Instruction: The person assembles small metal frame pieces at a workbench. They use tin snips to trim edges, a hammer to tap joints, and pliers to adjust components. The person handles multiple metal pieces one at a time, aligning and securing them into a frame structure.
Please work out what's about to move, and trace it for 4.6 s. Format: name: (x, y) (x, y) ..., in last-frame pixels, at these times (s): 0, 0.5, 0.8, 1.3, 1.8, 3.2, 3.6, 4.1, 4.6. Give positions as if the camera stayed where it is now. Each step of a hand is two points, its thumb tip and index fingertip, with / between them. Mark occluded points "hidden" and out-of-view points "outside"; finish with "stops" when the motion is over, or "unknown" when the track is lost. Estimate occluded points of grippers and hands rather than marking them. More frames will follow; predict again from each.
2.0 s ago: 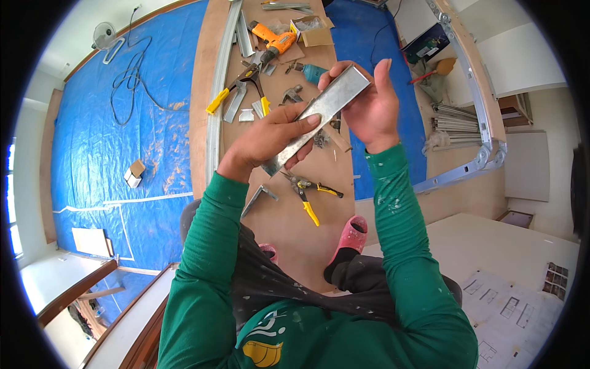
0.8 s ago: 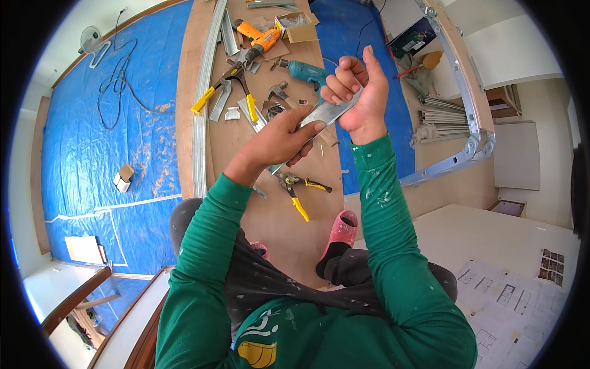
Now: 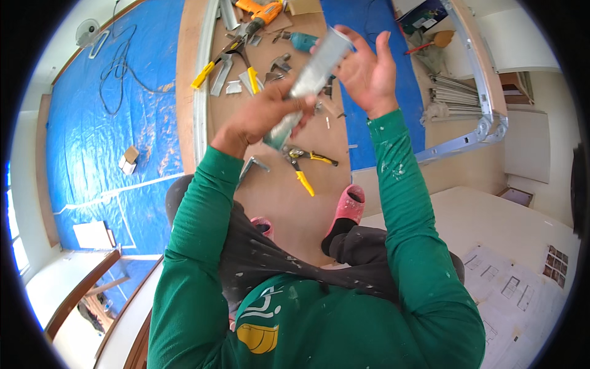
short galvanized metal channel: (307, 89) (242, 59) (239, 37) (243, 38) (258, 38) (281, 48) (284, 42) (285, 43) (296, 51)
yellow and black tin snips: (302, 163) (301, 159) (309, 154) (308, 75) (305, 72) (332, 79) (331, 80) (330, 86) (339, 88)
left hand: (314, 99)/(315, 100) (260, 63)/(255, 59) (249, 60)/(239, 57) (252, 57)/(238, 55) (263, 59)/(253, 55) (281, 57)/(280, 66) (281, 59)/(280, 55) (282, 56)/(282, 64) (296, 56)/(310, 74)
right hand: (387, 29)/(339, 32) (299, 181)/(310, 154) (305, 159)/(311, 148) (321, 103)/(325, 73) (324, 99)/(329, 68) (343, 108)/(344, 83) (343, 111)/(347, 81) (340, 113)/(341, 94) (339, 112)/(339, 97)

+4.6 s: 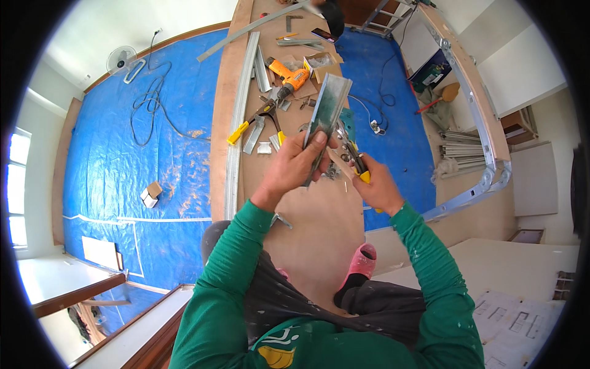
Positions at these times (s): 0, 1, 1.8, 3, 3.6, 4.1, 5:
short galvanized metal channel: (323, 127) (295, 132) (276, 131) (247, 145) (239, 144) (239, 148) (233, 145)
yellow and black tin snips: (356, 161) (316, 214) (317, 219) stops
wooden-handled claw hammer: (337, 161) (337, 161) (337, 161) (317, 119) (304, 142) (311, 148) (297, 153)
left hand: (322, 133)/(332, 147) (298, 131)/(311, 148) (295, 142)/(288, 138) (251, 133)/(259, 142) (247, 137)/(259, 134) (243, 136)/(258, 135) (234, 137)/(247, 136)
right hand: (354, 178)/(355, 165) (316, 226)/(323, 206) (312, 221)/(317, 201) (318, 135)/(318, 141) (314, 151)/(314, 142) (319, 154)/(320, 141) (296, 168)/(302, 169)

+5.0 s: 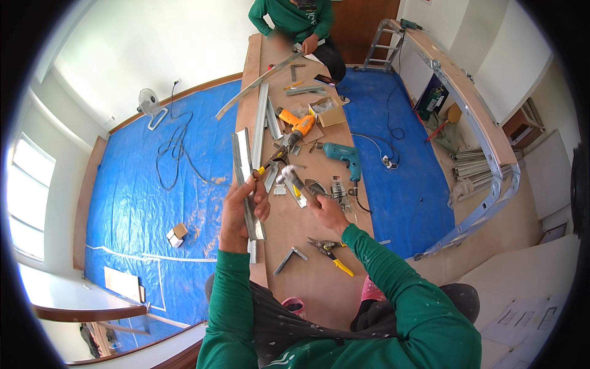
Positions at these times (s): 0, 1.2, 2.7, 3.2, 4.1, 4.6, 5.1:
short galvanized metal channel: (247, 183) (280, 181) hidden hidden hidden outside hidden
wooden-handled claw hammer: (302, 189) (323, 233) (319, 227) (315, 228) (325, 223) (321, 237) (321, 237)
left hand: (248, 176)/(258, 175) (294, 184)/(286, 181) unknown
right hand: (307, 205)/(314, 206) (319, 242)/(329, 237) (302, 232)/(310, 242) (308, 230)/(309, 236) (314, 226)/(316, 232) (321, 219)/(326, 224) (313, 234)/(320, 231)

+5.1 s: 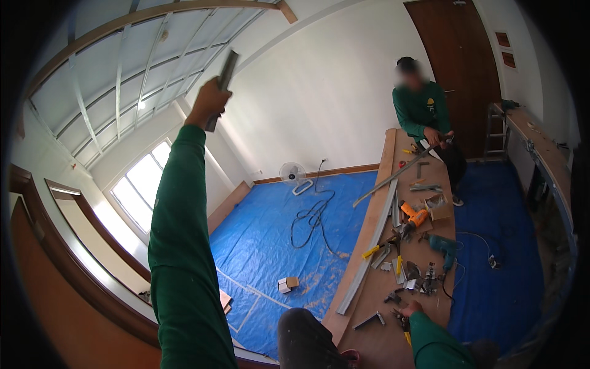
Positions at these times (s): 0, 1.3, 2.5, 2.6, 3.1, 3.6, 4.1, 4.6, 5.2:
short galvanized metal channel: (221, 89) (319, 285) (312, 282) (324, 274) (321, 270) (330, 270) (327, 267) (366, 248) (385, 274)
left hand: (232, 90)/(227, 82) (320, 293)/(320, 288) (323, 286)/(324, 281) (326, 283)/(327, 279) (327, 277)/(326, 273) (332, 278)/(332, 274) (334, 273)/(335, 266) (376, 256)/(378, 249) (390, 275)/(395, 279)
right hand: (403, 309)/(410, 309) (499, 269)/(499, 270) (503, 255)/(505, 256) (505, 255)/(507, 255) (502, 252)/(503, 257) (508, 256)/(510, 259) (508, 255)/(509, 255) (439, 205)/(430, 208) (408, 209)/(389, 224)

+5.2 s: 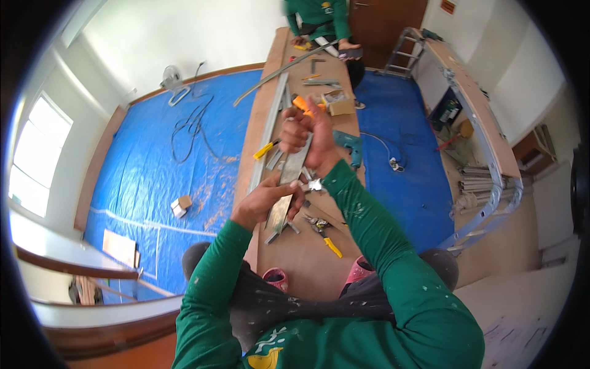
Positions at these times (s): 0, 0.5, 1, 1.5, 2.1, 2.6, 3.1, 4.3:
left hand: (296, 180)/(303, 185) (293, 183)/(293, 192) (286, 183)/(292, 190) (296, 181)/(302, 193) (302, 181)/(306, 192) (300, 186)/(310, 199) (297, 185)/(299, 200) (303, 187)/(305, 198)
right hand: (311, 97)/(287, 115) (291, 111)/(277, 133) (307, 104)/(271, 116) (289, 113)/(275, 132) (296, 109)/(280, 128) (296, 109)/(272, 132) (294, 107)/(272, 128) (297, 110)/(276, 127)

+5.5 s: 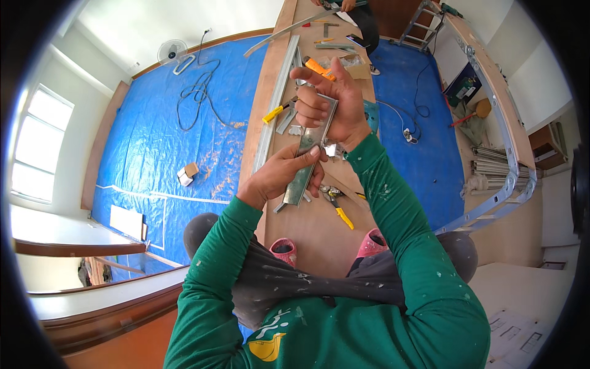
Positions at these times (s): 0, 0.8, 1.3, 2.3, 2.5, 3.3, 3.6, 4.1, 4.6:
short galvanized metal channel: (310, 148) (282, 131) (284, 122) (228, 112) (241, 101) (297, 105) (302, 110) (304, 112) (305, 117)
yellow and black tin snips: (336, 199) (336, 199) (335, 195) (309, 146) (309, 111) (340, 145) (345, 145) (345, 152) (340, 154)
left hand: (319, 149)/(324, 161) (299, 128)/(294, 131) (300, 123)/(296, 123) (237, 123)/(246, 110) (259, 111)/(256, 98) (300, 126)/(289, 114) (301, 130)/(292, 121) (301, 135)/(293, 125) (298, 139)/(293, 129)
right hand: (340, 57)/(292, 73) (321, 131)/(325, 133) (338, 219)/(343, 199) (319, 162)/(317, 146) (351, 132)/(339, 107) (376, 168)/(369, 131) (378, 169)/(370, 139) (376, 172)/(368, 149) (374, 174)/(368, 157)

